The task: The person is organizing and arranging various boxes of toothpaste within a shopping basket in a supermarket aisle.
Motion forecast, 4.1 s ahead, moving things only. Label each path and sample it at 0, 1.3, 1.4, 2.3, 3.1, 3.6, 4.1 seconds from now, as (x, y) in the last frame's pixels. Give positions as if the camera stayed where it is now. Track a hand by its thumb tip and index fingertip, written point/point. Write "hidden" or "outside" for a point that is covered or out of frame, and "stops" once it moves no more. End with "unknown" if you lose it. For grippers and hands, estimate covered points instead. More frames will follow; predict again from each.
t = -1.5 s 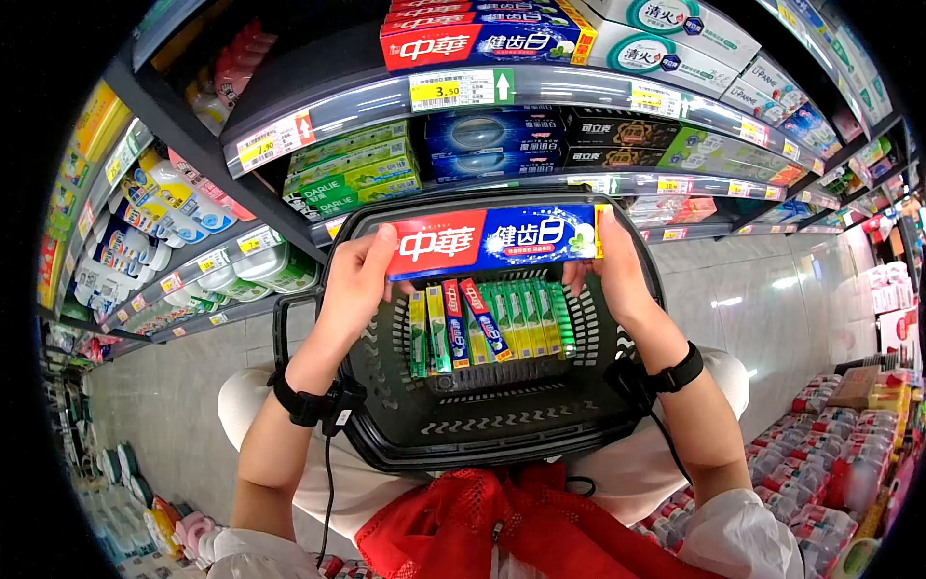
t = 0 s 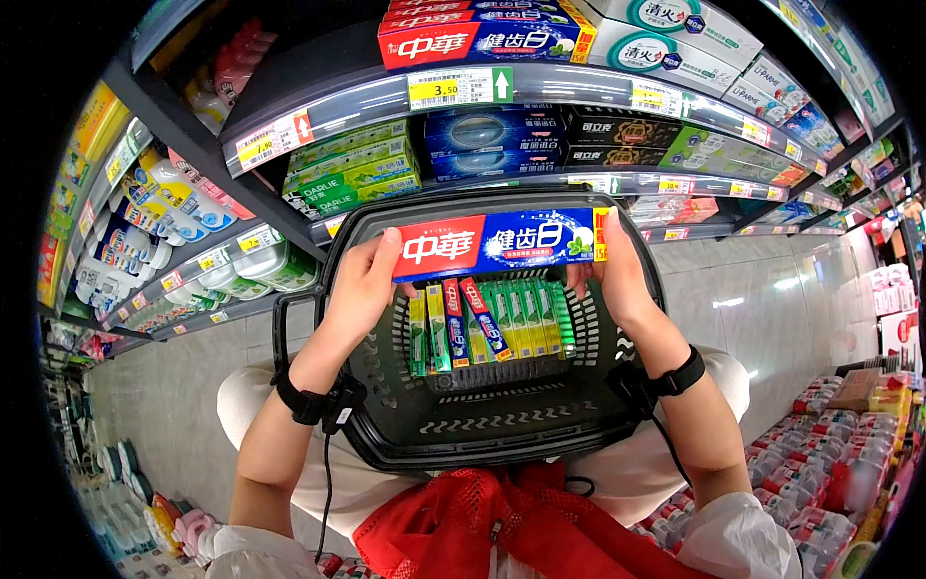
red and blue Zhonghua toothpaste box: (498, 243) (498, 243) (498, 243) (494, 232) outside outside outside
left hand: (394, 223)/(417, 250) (395, 222)/(420, 249) (396, 223)/(419, 250) (425, 264)/(421, 206) outside outside outside

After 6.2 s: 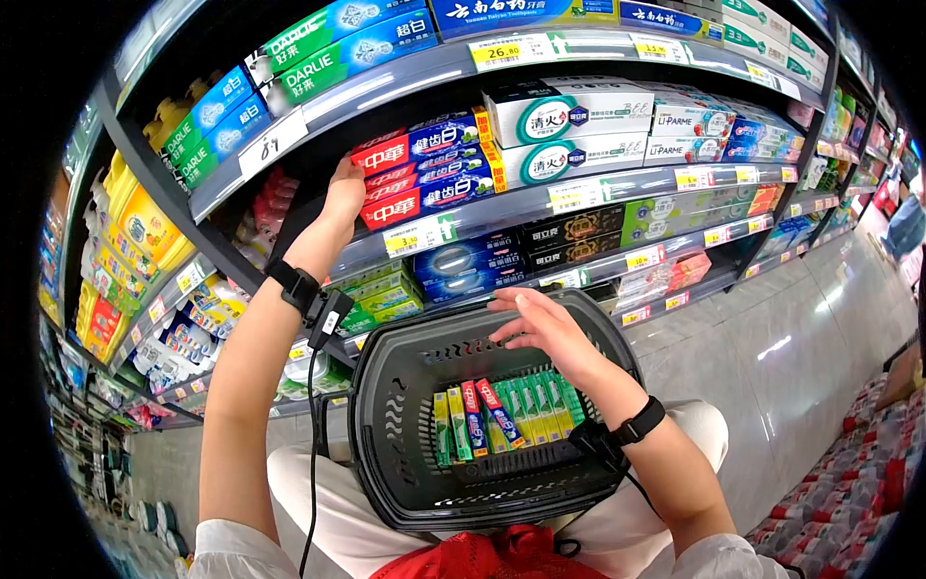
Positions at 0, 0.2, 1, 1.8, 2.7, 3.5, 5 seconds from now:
red and blue Zhonghua toothpaste box: (499, 414) (499, 414) (494, 406) (477, 343) (446, 351) (458, 370) (460, 357)
left hand: (358, 161)/(362, 145) (360, 161)/(363, 147) (515, 438)/(523, 435) (426, 355)/(435, 342) (386, 348)/(405, 340) (370, 359)/(407, 366) (404, 371)/(387, 334)

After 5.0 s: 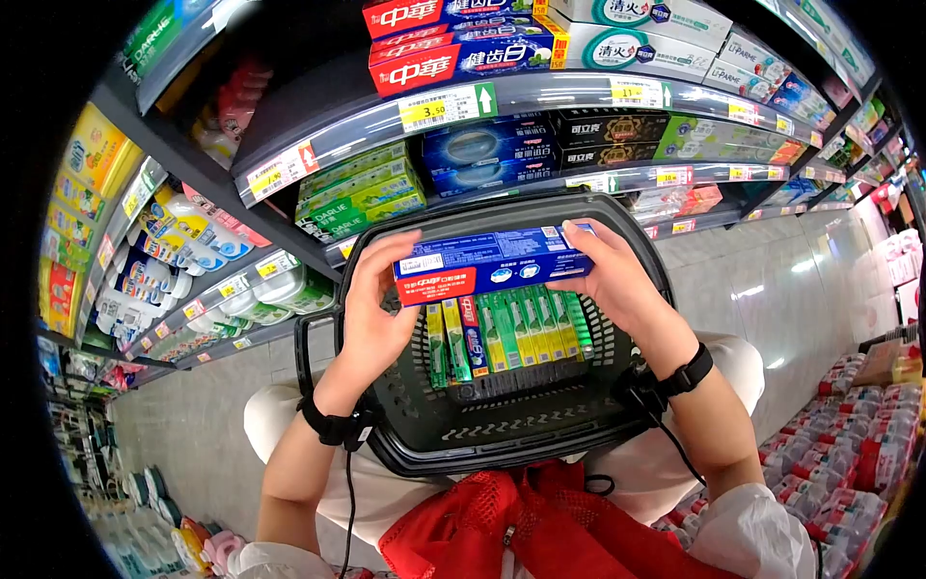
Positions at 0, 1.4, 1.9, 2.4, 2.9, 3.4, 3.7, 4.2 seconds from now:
red and blue Zhonghua toothpaste box: (495, 262) (440, 20) (448, 21) stops
red and blue Zhonghua toothpaste box: (473, 336) (473, 336) (473, 336) (473, 336) (473, 336) (466, 323) (463, 325) (529, 310)
left hand: (423, 280)/(404, 230) (366, 36)/(349, 13) (382, 33)/(348, 16) (378, 35)/(362, 13) (454, 171)/(464, 144) (479, 361)/(491, 355) (488, 359)/(488, 359) (512, 293)/(512, 267)
right hand: (572, 220)/(557, 225) (586, 225)/(619, 148) (581, 229)/(610, 154) unknown

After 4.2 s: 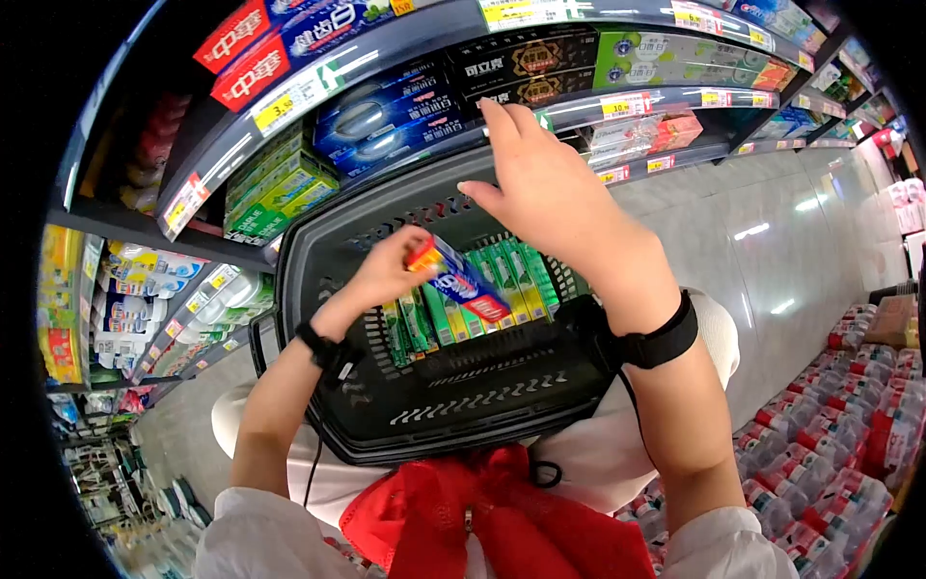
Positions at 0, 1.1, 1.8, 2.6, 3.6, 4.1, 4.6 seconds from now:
red and blue Zhonghua toothpaste box: (460, 281) (292, 283) (324, 280) (316, 296) (353, 302) (316, 271) (302, 251)
left hand: (432, 267)/(430, 238) (266, 263)/(284, 231) (249, 262)/(273, 231) (236, 265)/(275, 273) (304, 250)/(340, 281) (241, 239)/(281, 244) (256, 269)/(252, 236)
right hand: (475, 175)/(501, 105) (358, 292)/(364, 254) (426, 199)/(419, 177) (406, 229)/(395, 248) (361, 312)/(360, 272) (390, 267)/(378, 235) (397, 222)/(397, 178)

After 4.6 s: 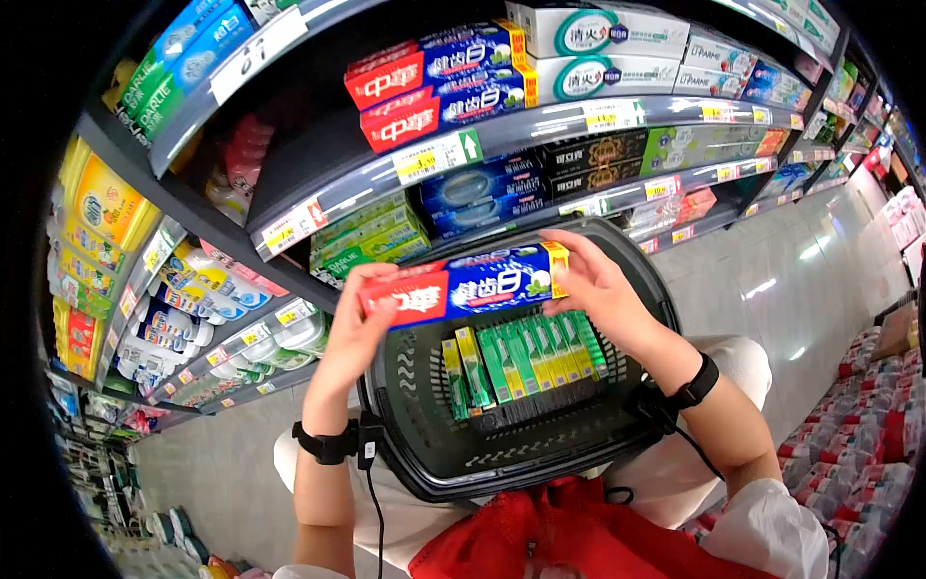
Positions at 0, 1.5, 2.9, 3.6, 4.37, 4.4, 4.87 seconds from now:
red and blue Zhonghua toothpaste box: (463, 285) (438, 73) (433, 78) stops
green and yellow Darlie toothpaste box: (475, 368) (475, 368) (475, 368) (475, 368) (475, 368) (475, 368) (418, 389)
dark gray plastic shopping basket: (521, 365) (521, 365) (510, 363) (460, 385) (432, 408) (430, 409) (374, 418)
left hand: (398, 297)/(392, 268) (377, 101)/(337, 84) (379, 362)/(377, 323) (340, 377)/(337, 339) (318, 398)/(312, 363) (317, 396)/(311, 362) (308, 380)/(303, 350)
right hand: (550, 271)/(538, 240) (577, 246)/(569, 201) (633, 269)/(635, 257) (596, 300)/(609, 284) (539, 307)/(558, 289) (534, 307)/(554, 286) (411, 423)/(405, 414)

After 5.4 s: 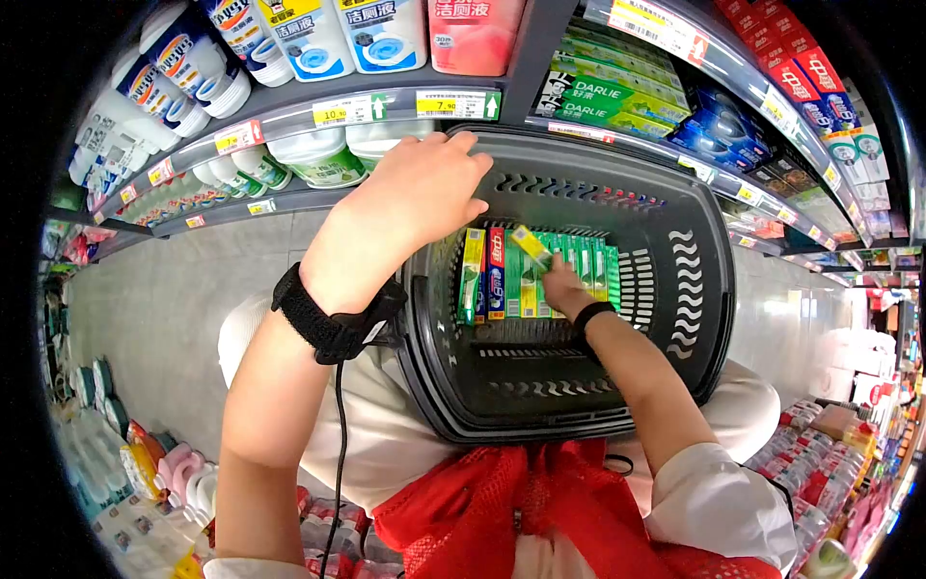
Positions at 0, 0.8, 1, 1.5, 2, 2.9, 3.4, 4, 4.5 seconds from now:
red and blue Zhonghua toothpaste box: (496, 271) (496, 271) (496, 271) (496, 271) (496, 271) (541, 273) (581, 292) (685, 260) (727, 217)
green and yellow Darlie toothpaste box: (540, 258) (663, 292) stops
green and yellow Darlie toothpaste box: (472, 275) (462, 310) (470, 301) (501, 270) (603, 267) (645, 287) stops
dark gray plastic shopping basket: (557, 287) (571, 276) (571, 276) (574, 275) (607, 267) (664, 275) (682, 303) (701, 322) (701, 322)
left hand: (466, 203)/(473, 161) (532, 235)/(525, 205) (526, 257)/(526, 226) (456, 203)/(449, 151) (503, 203)/(491, 149) (596, 202)/(596, 158) (617, 234)/(617, 179) (717, 220)/(698, 223) (745, 241)/(739, 184)
right hand: (547, 286)/(544, 277) (450, 268)/(463, 249) (479, 269)/(492, 249) (490, 271)/(484, 265) (565, 266)/(567, 260) (547, 290)/(565, 278) (606, 280)/(610, 297) (749, 307)/(769, 281) (818, 264)/(797, 242)

